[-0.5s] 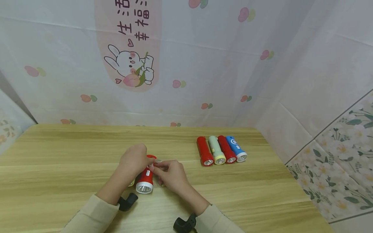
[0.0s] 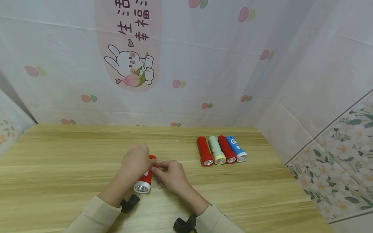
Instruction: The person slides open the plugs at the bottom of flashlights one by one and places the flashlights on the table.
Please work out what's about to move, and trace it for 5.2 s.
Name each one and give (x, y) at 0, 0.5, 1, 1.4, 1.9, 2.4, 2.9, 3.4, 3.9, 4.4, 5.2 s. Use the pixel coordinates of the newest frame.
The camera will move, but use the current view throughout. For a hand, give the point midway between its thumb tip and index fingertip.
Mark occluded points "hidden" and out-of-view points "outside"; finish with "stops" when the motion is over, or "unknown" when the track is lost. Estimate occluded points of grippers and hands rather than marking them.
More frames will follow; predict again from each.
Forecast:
red flashlight with white rim: (146, 176) (147, 177) (147, 177) (148, 175) (142, 166) stops
left hand: (154, 164) (154, 163) (153, 161) (153, 161) (154, 158) (169, 154) (182, 139) (193, 144) (196, 143) (199, 145) (203, 145)
right hand: (152, 170) (153, 169) (153, 168) (153, 168) (162, 165) (179, 159) (192, 151) (199, 149) (202, 148) (204, 151) (206, 157)

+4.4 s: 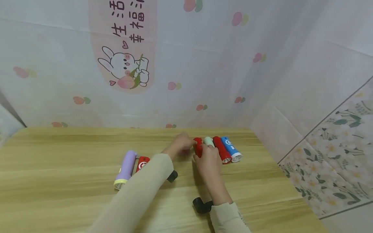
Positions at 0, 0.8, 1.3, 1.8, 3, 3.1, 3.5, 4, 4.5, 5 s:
all-red flashlight: (199, 148) (200, 150) (198, 151) (197, 151) (197, 143) (196, 143) (189, 143) (183, 143) (171, 141) (169, 142)
left hand: (195, 146) (198, 146) (198, 146) (196, 146) (197, 139) (197, 139) (193, 137) (185, 133) (178, 130) (173, 134)
right hand: (199, 152) (201, 157) (198, 160) (198, 160) (195, 147) (194, 146) (189, 146) (182, 147) (175, 144) (168, 149)

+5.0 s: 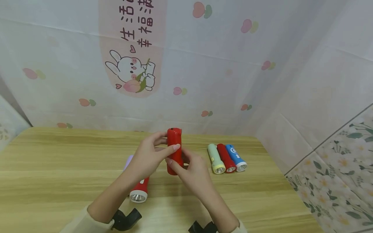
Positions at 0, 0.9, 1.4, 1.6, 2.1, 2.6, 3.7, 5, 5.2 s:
all-red flashlight: (174, 151) (170, 159) (171, 159) (171, 160) (171, 161) (172, 162) (173, 165) stops
left hand: (177, 140) (173, 146) (175, 147) (176, 145) (168, 142) (169, 143) (172, 147) (176, 151) (176, 151)
right hand: (171, 155) (167, 166) (166, 166) (167, 167) (166, 168) (167, 168) (168, 171) (170, 176) (170, 176)

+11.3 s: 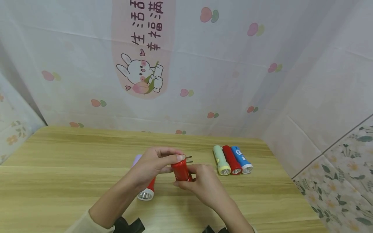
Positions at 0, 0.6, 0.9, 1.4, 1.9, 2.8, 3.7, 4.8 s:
all-red flashlight: (181, 171) (181, 171) (181, 171) (180, 169) (179, 167) (177, 173) (175, 176) (171, 182)
left hand: (185, 157) (185, 158) (185, 158) (185, 154) (180, 152) (180, 158) (178, 168) (173, 177)
right hand: (177, 180) (176, 180) (176, 180) (176, 177) (175, 176) (175, 176) (173, 181) (171, 188)

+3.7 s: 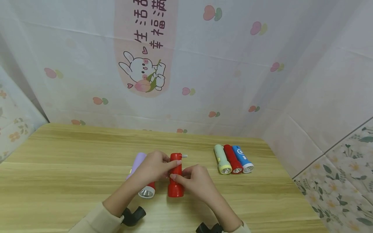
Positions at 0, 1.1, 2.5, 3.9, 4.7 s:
all-red flashlight: (176, 175) (173, 181) (170, 185) (167, 186) (167, 186)
left hand: (179, 167) (175, 175) (173, 175) (173, 173) (173, 172)
right hand: (175, 180) (173, 187) (170, 190) (166, 187) (169, 189)

